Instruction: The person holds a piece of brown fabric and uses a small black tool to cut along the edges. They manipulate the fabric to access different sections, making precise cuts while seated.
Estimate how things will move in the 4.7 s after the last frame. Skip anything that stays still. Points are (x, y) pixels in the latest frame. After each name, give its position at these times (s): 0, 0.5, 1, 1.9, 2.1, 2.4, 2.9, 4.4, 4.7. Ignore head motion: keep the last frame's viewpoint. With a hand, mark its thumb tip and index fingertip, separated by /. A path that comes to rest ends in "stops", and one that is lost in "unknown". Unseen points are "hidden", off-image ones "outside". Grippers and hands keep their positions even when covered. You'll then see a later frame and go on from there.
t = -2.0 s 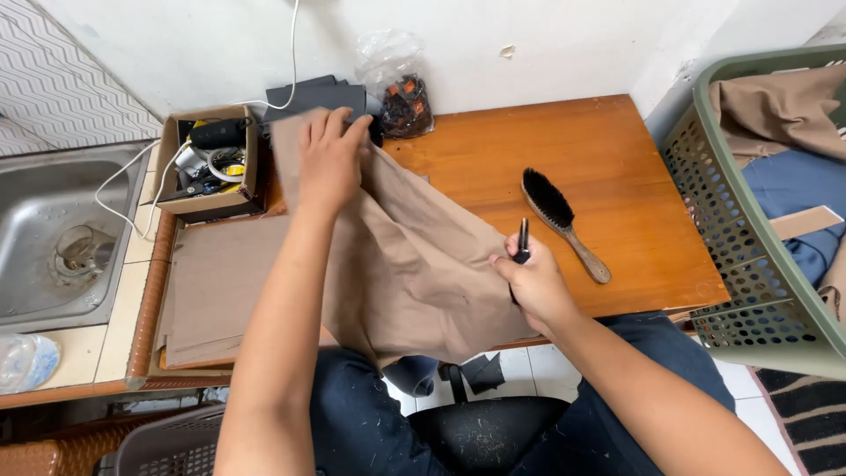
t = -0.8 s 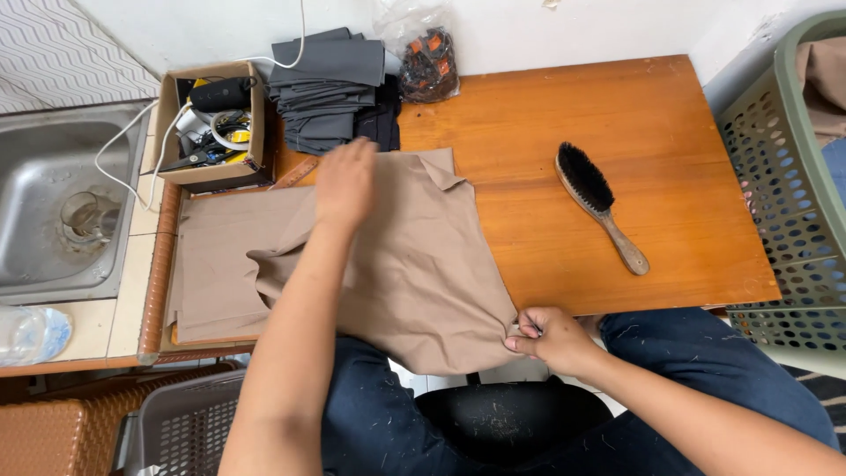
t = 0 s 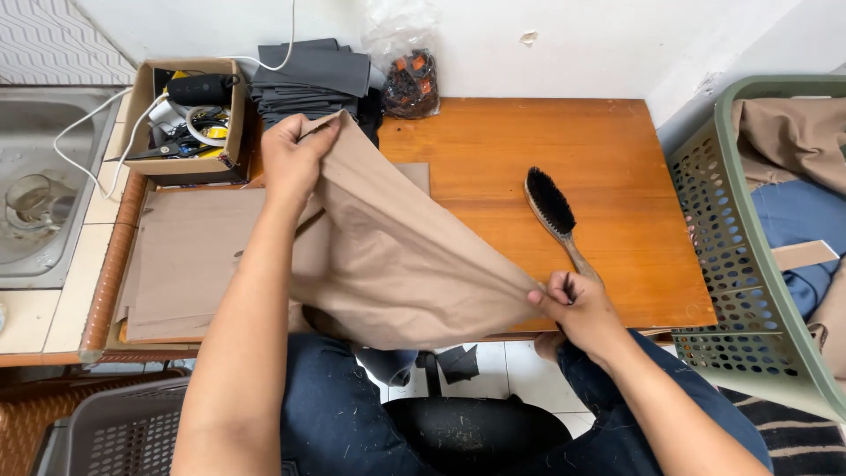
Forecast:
brown fabric piece: (397, 251) (378, 259) (382, 251) (364, 239) (381, 251) (379, 249) (428, 260) (422, 251) (423, 251)
small black thread snips: (568, 290) (581, 287) (577, 231) (497, 239) (513, 240) (527, 231) (569, 223) (537, 255) (534, 256)
left hand: (334, 120)/(319, 142) (221, 110)/(237, 138) (277, 144)/(219, 80) (270, 93)/(290, 107) (294, 109)/(333, 130) (288, 118)/(294, 132) (362, 207)/(373, 213) (431, 205)/(435, 189) (434, 192)/(438, 187)
right hand: (529, 293)/(563, 304) (528, 287)/(582, 291) (541, 233)/(585, 225) (464, 272)/(498, 240) (477, 260)/(518, 247) (499, 248)/(533, 241) (534, 229)/(572, 232) (497, 260)/(537, 256) (492, 262)/(535, 257)

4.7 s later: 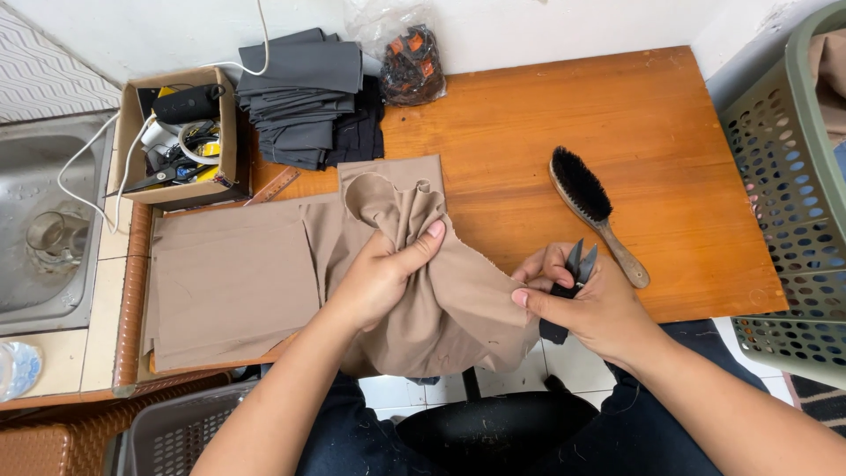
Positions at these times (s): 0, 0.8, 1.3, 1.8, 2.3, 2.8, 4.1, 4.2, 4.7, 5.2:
brown fabric piece: (436, 291) (451, 306) (466, 308) (460, 300) (456, 299) (463, 291) stops
small black thread snips: (567, 287) (584, 275) (588, 286) (588, 282) (556, 287) (539, 294) stops
left hand: (442, 223)/(447, 210) (478, 266)/(473, 236) (474, 256)/(478, 249) (513, 295)/(491, 265) (521, 297)/(480, 276) (522, 297)/(504, 289) (522, 304)/(480, 306) (524, 301)/(482, 303) (530, 307)/(488, 303) (516, 302)/(475, 296)
right hand: (518, 295)/(569, 289) (548, 290)/(540, 264) (528, 296)/(539, 296) (583, 275)/(546, 279) (577, 282)/(525, 266) (558, 268)/(573, 323) (559, 262)/(580, 321) (557, 265)/(576, 320) (555, 262)/(577, 320) (551, 262)/(570, 320)

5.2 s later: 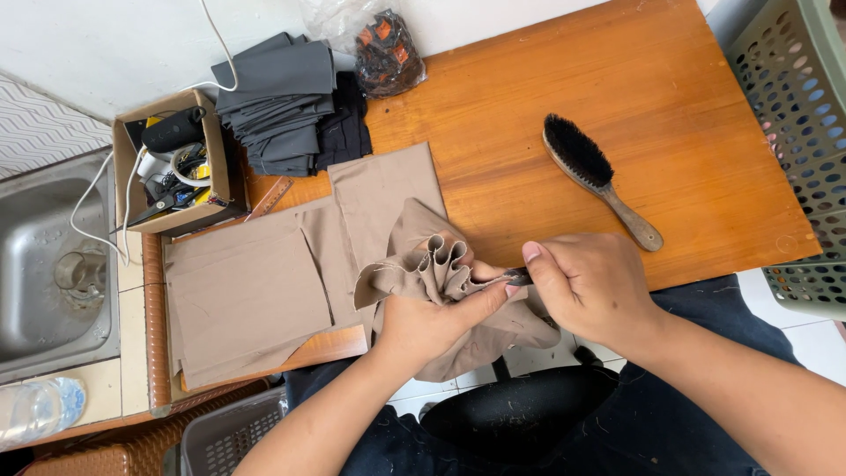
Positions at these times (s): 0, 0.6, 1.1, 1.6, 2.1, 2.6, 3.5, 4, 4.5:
brown fabric piece: (447, 284) (451, 286) (448, 285) (450, 286) (456, 288) (458, 288) (466, 290) (466, 291) (458, 287)
small black thread snips: (521, 276) (519, 278) (514, 277) (514, 280) (531, 256) (554, 269) (591, 232) (596, 237) (588, 261)
left hand: (504, 286)/(461, 285) (510, 289)/(470, 287) (510, 291)/(469, 279) (515, 295)/(476, 280) (512, 290)/(490, 263) (503, 280)/(476, 259) (482, 245)/(455, 225) (435, 231)/(438, 213) (501, 284)/(458, 255)
right hand: (532, 241)/(562, 298) (534, 242)/(569, 297) (526, 243)/(548, 295) (527, 245)/(543, 298) (544, 225)/(568, 283) (539, 322)/(517, 270) (534, 245)/(538, 241) (532, 244)/(539, 244) (523, 268)/(536, 276)

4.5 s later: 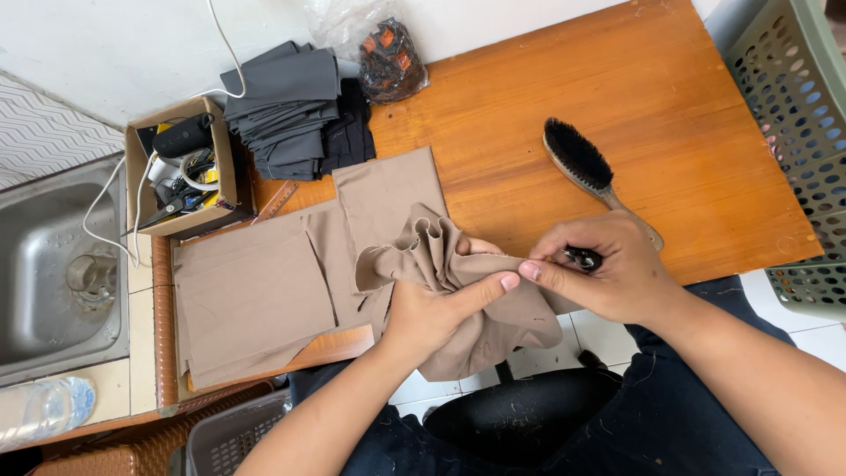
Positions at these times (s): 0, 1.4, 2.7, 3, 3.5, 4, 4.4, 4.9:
small black thread snips: (582, 258) (520, 271) (514, 272) (514, 270) (515, 272) (513, 271) (512, 273) (521, 255)
left hand: (498, 281)/(457, 253) (515, 287)/(464, 289) (522, 298)/(470, 295) (522, 294)/(470, 290) (521, 301)/(475, 291) (525, 295)/(482, 280) (525, 294)/(479, 279) (502, 265)/(482, 262)
right hand: (519, 265)/(532, 272) (533, 236)/(551, 287) (527, 234)/(556, 288) (529, 234)/(554, 288) (526, 237)/(554, 290) (524, 235)/(547, 290) (522, 236)/(543, 291) (533, 221)/(560, 277)

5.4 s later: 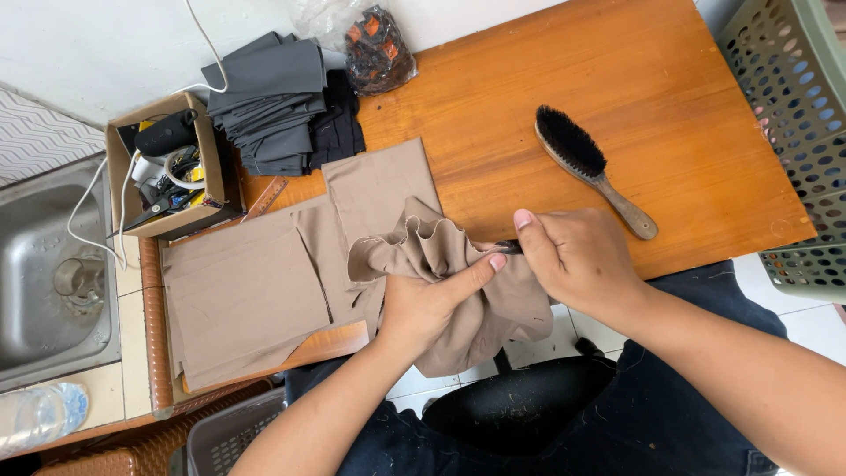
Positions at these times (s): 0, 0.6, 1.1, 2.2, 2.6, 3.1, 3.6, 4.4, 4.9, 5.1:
left hand: (499, 261)/(489, 254) (503, 265)/(486, 258) (502, 268)/(484, 264) (488, 260)/(472, 252) (497, 263)/(485, 252) (501, 267)/(468, 267) (505, 265)/(463, 271) (524, 271)/(474, 270) (517, 273)/(479, 260) (510, 274)/(479, 257)

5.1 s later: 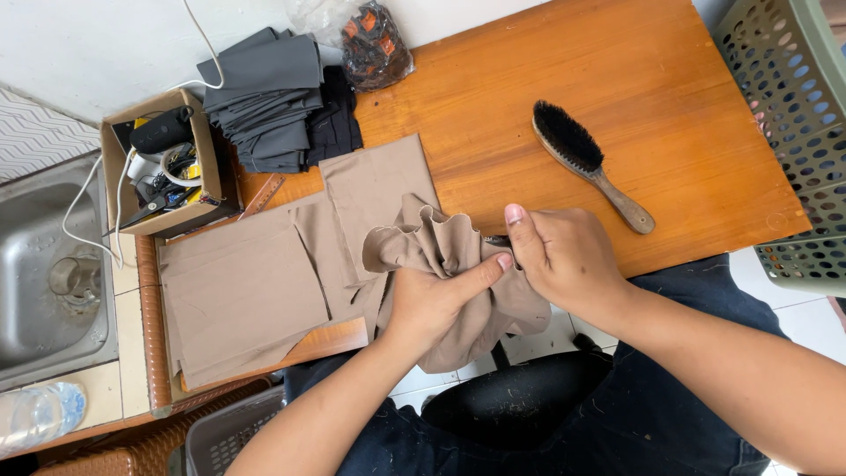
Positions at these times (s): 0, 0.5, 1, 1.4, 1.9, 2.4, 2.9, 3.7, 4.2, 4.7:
small black thread snips: (501, 241) (502, 242) (500, 241) (531, 229) (562, 221) (553, 242) (557, 228) (503, 235) (512, 235) (500, 240)
left hand: (510, 267)/(478, 250) (503, 267)/(480, 250) (524, 264)/(493, 248) (504, 261)/(471, 256) (439, 216)/(437, 212) (477, 228)/(467, 215) (491, 247)/(472, 243) (487, 244)/(474, 232) (514, 254)/(493, 240) (502, 252)/(484, 242)
right hand: (515, 207)/(536, 263) (514, 210)/(535, 265) (511, 211)/(527, 266) (545, 184)/(510, 243) (507, 223)/(507, 231) (501, 250)/(508, 260) (531, 244)/(513, 221) (516, 235)/(519, 258) (530, 215)/(537, 264) (521, 219)/(528, 272)

